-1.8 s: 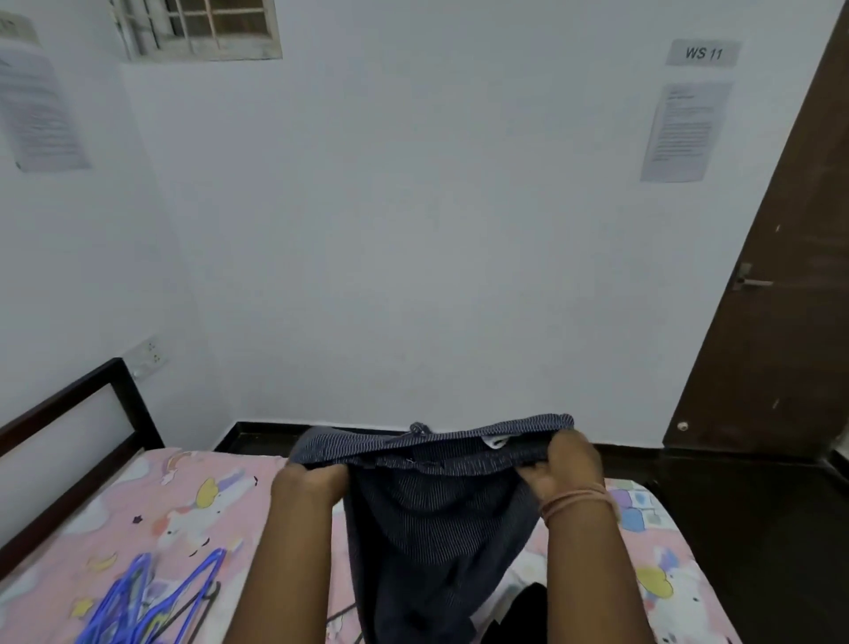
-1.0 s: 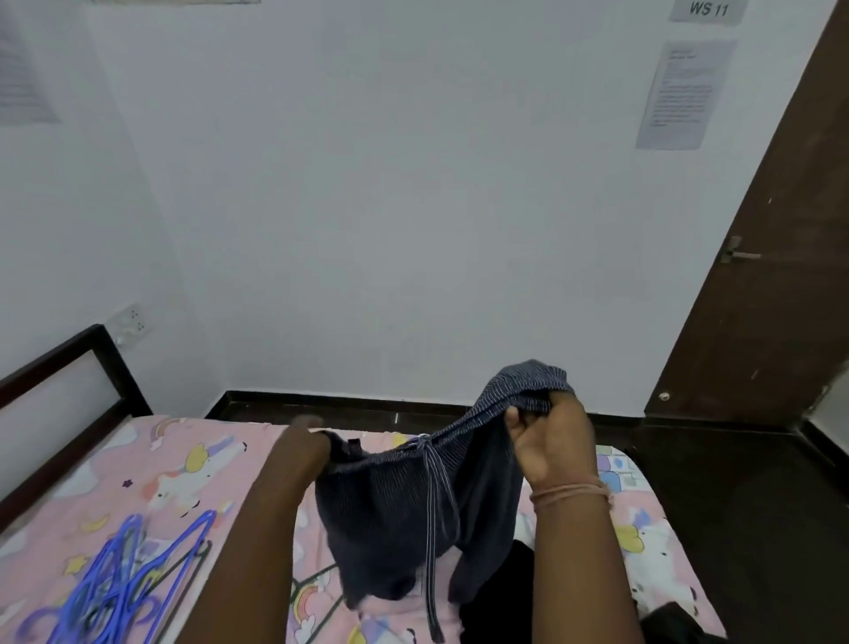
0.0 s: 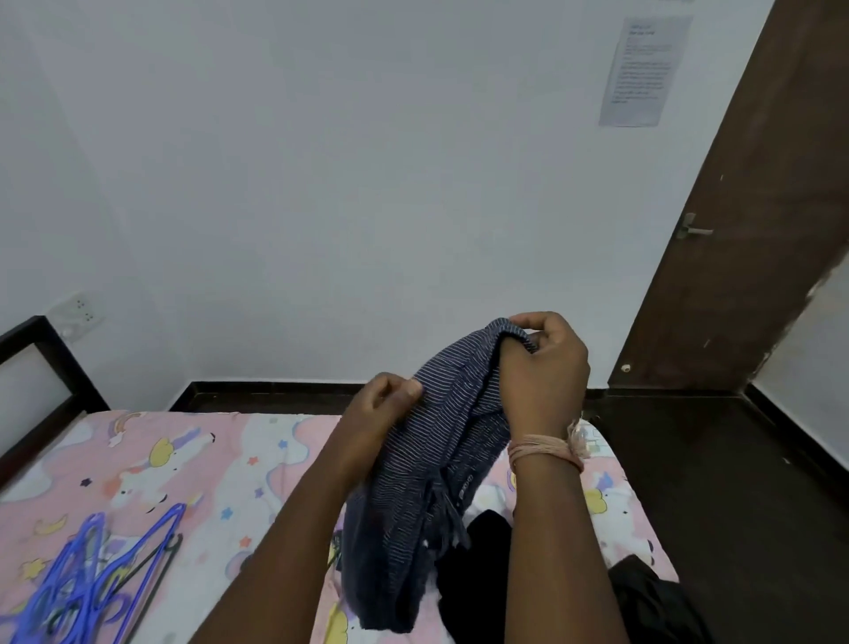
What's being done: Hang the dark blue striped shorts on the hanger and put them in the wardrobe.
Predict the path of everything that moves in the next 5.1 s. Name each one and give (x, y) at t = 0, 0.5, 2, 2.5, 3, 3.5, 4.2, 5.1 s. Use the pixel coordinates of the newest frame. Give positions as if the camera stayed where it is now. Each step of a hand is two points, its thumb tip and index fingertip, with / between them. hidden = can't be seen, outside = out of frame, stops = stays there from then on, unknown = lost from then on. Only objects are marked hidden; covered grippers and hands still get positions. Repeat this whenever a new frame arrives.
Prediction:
dark blue striped shorts: (424, 471) (472, 499) (389, 509) (397, 543) (372, 514) (418, 502) (387, 510) (357, 352)
left hand: (423, 383)/(417, 392) (446, 421)/(450, 393) (381, 394)/(384, 387) (352, 383)/(344, 356) (231, 438)/(272, 430) (349, 545)/(370, 502) (251, 402)/(265, 393) (192, 224)/(195, 221)
right hand: (509, 333)/(511, 325) (520, 350)/(516, 334) (422, 417)/(389, 413) (407, 516)/(407, 515) (434, 427)/(470, 465) (419, 356)/(417, 400) (504, 451)/(518, 453) (504, 230)/(492, 221)

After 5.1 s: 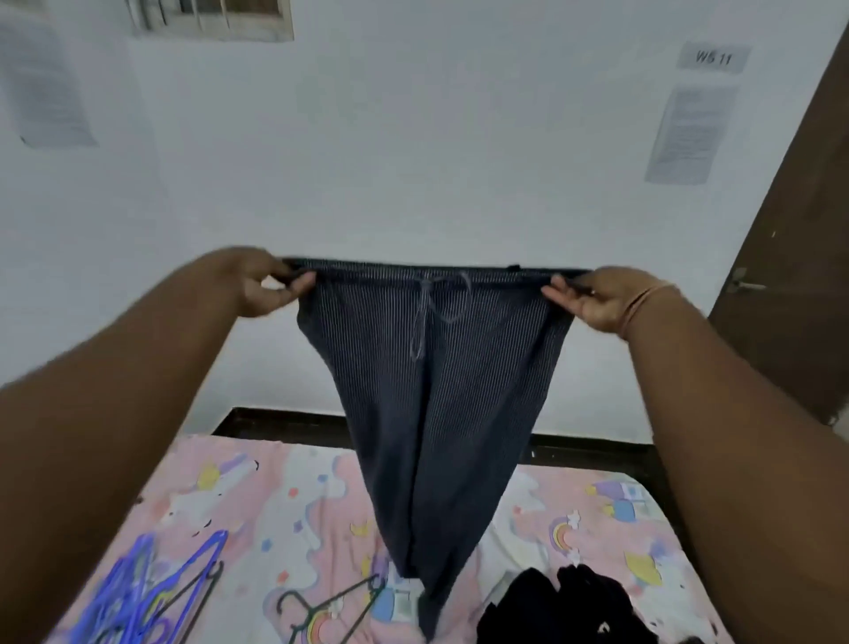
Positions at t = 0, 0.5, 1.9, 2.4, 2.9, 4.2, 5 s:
dark blue striped shorts: (431, 398) (443, 307) (451, 364) (427, 395) (424, 435) (445, 472) outside
left hand: (297, 276)/(299, 273) (311, 158)/(293, 170) (422, 255)/(431, 238) (395, 270)/(415, 258) (381, 312)/(364, 287) (392, 449)/(407, 440) outside
right hand: (574, 291)/(562, 282) (575, 161)/(582, 168) (491, 178)/(476, 195) (521, 280)/(501, 269) (523, 327)/(520, 338) (503, 456)/(497, 445) outside

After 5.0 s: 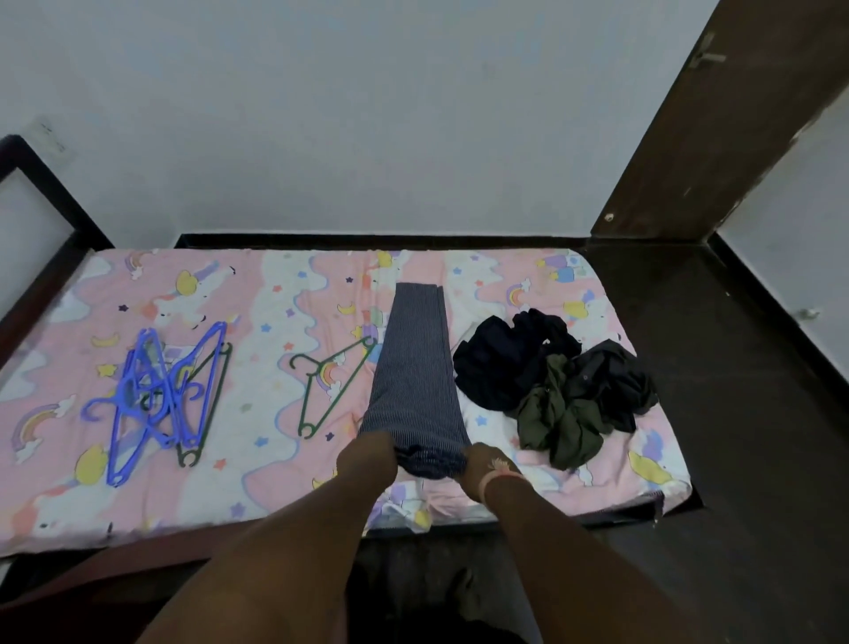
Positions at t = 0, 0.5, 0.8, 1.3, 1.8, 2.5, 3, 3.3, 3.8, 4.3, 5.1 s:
dark blue striped shorts: (415, 385) (423, 356) (428, 340) (417, 346) (416, 346) (417, 335) (418, 342) stops
green plastic hanger: (325, 378) (325, 378) (325, 378) (325, 378) (325, 378) (325, 378) (325, 378) (325, 378) (325, 378) (329, 374) (402, 370)
left hand: (382, 456)/(383, 445) (393, 400)/(392, 394) (402, 350)/(400, 345) (399, 300)/(399, 296) (399, 287)/(385, 276) (384, 374)/(370, 373) (378, 401)/(381, 398) (387, 405)/(376, 386) (412, 392)/(401, 370) (327, 374)/(308, 371) (383, 364)/(388, 365)
right hand: (461, 464)/(460, 459) (460, 414)/(460, 410) (460, 366)/(454, 357) (444, 303)/(439, 300) (437, 291)/(443, 281) (438, 368)/(448, 358) (459, 398)/(460, 402) (453, 390)/(451, 383) (428, 372)/(445, 355) (427, 374)/(446, 357) (409, 351)/(422, 335)

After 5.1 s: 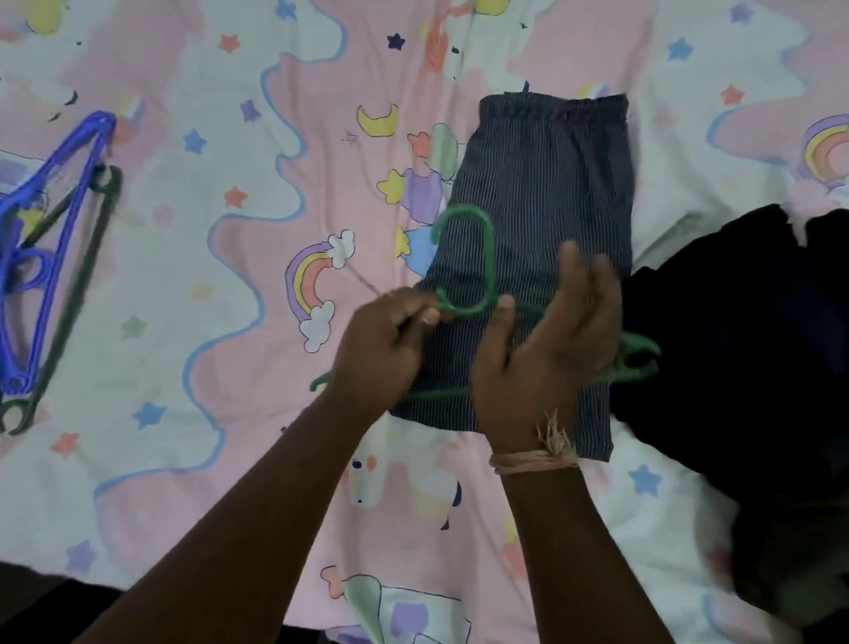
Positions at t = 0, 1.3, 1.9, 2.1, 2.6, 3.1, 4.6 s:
dark blue striped shorts: (537, 259) (509, 300) (562, 246) (597, 139) hidden hidden hidden
green plastic hanger: (478, 332) (528, 216) (542, 97) outside hidden hidden hidden
left hand: (428, 309)/(442, 310) (504, 183)/(507, 167) (464, 104)/(485, 88) outside unknown
right hand: (514, 299)/(572, 253) (498, 432)/(472, 399) (495, 414)/(496, 423) (613, 261)/(616, 250) unknown

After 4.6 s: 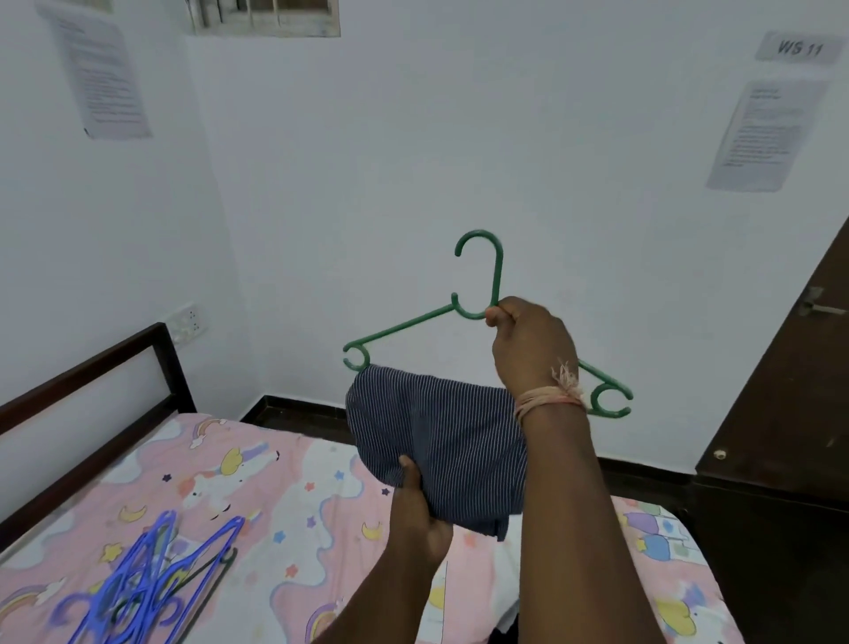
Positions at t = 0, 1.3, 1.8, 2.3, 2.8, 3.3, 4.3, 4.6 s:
dark blue striped shorts: (448, 445) (449, 470) (416, 517) (338, 612) outside outside hidden hidden
green plastic hanger: (480, 339) (464, 385) (433, 414) (342, 476) outside outside hidden hidden
left hand: (410, 451)/(434, 450) (398, 406)/(353, 395) (335, 466)/(346, 463) (202, 523)/(142, 507) outside unknown
right hand: (503, 306)/(491, 322) (482, 355)/(473, 375) (453, 384)/(444, 404) (365, 441)/(357, 468) outside (296, 518)/(401, 464) outside unknown

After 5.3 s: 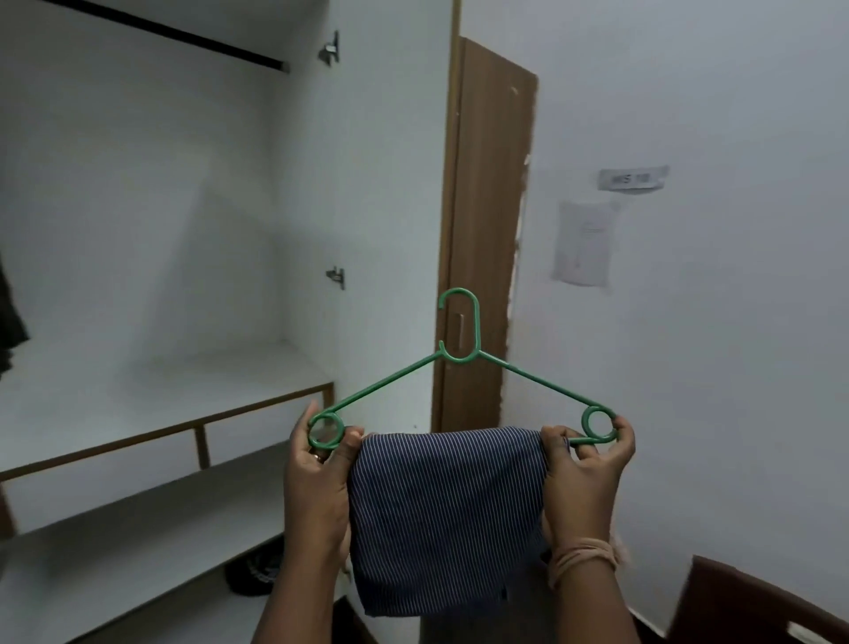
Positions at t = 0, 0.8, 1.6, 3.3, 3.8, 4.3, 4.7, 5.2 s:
dark blue striped shorts: (448, 515) (287, 386) (182, 283) outside outside outside outside outside
green plastic hanger: (460, 378) (285, 297) (166, 193) outside outside outside outside outside
left hand: (359, 431)/(319, 397) (189, 340)/(183, 321) (72, 218)/(74, 210) outside outside outside outside outside
right hand: (545, 430)/(604, 411) (346, 326)/(376, 312) (234, 226)/(259, 215) (34, 72)/(25, 68) unknown

